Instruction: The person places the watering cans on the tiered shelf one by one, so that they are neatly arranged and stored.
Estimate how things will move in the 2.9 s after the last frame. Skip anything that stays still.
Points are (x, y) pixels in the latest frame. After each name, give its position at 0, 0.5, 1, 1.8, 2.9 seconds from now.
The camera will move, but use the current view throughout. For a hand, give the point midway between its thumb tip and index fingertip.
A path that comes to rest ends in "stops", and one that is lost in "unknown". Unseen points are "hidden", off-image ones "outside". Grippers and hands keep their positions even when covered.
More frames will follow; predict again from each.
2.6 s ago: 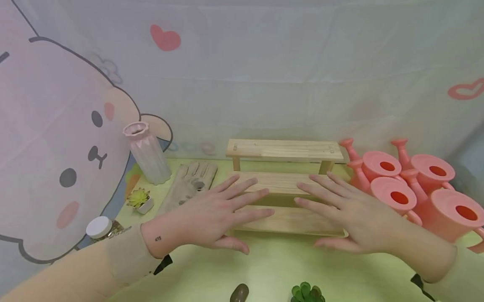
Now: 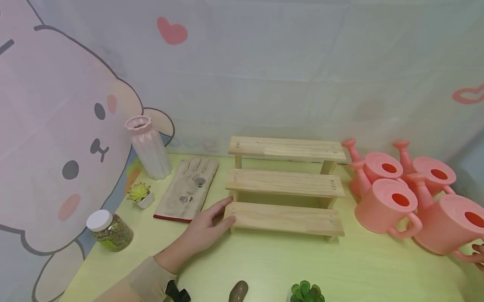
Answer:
pink watering can: hidden hidden (423, 165) (298, 133) hidden

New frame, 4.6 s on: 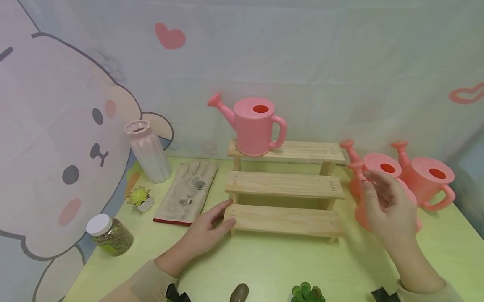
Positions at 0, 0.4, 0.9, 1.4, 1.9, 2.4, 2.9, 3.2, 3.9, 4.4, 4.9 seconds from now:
pink watering can: (384, 206) (384, 206) (384, 206) (384, 206) (385, 207) (387, 205) (391, 189) (390, 169) (358, 133) (330, 129) (327, 128)
right hand: (356, 177) (390, 185) (409, 199) (398, 218) (393, 221) (396, 219) (401, 208) (401, 190) (371, 150) (346, 141) (343, 137)

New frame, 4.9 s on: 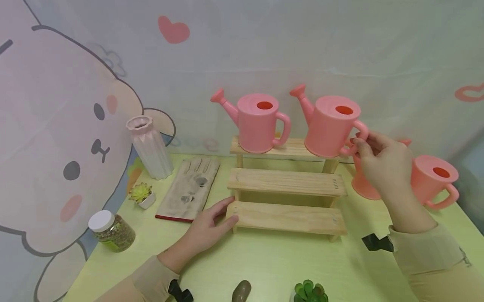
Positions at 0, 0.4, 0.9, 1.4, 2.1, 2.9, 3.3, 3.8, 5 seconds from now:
pink watering can: (430, 180) (430, 180) (430, 180) (430, 180) (430, 180) (430, 180) (428, 183) (456, 165) (362, 150)
right hand: (347, 135) (346, 136) (357, 139) (395, 159) (441, 180) (431, 193) (431, 198) (446, 189) (372, 180)

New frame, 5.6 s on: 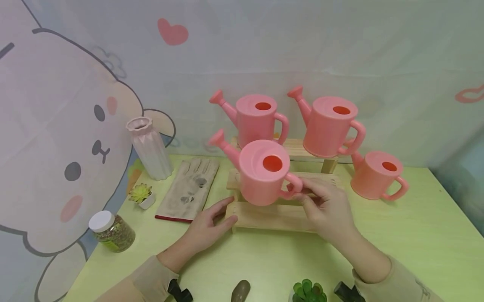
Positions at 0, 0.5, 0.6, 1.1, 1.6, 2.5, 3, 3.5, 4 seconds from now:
pink watering can: (263, 173) (251, 170) (251, 170) (252, 167) stops
right hand: (288, 185) (272, 182) (272, 182) (270, 180) (269, 180) (339, 177) (386, 175) (390, 182) (384, 185)

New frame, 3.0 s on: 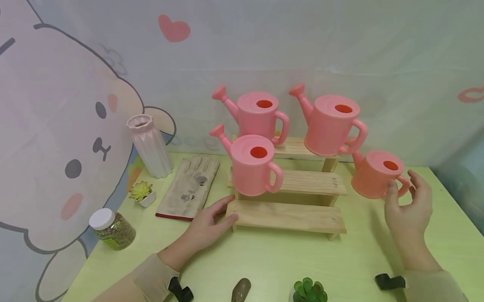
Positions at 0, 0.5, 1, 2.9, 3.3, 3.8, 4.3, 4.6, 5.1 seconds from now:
pink watering can: (377, 174) (377, 174) (380, 174) hidden hidden (353, 159) (338, 164) (336, 166) (333, 168)
right hand: (387, 175) (392, 182) (385, 184) (420, 173) (377, 178) (351, 187) (341, 187) stops

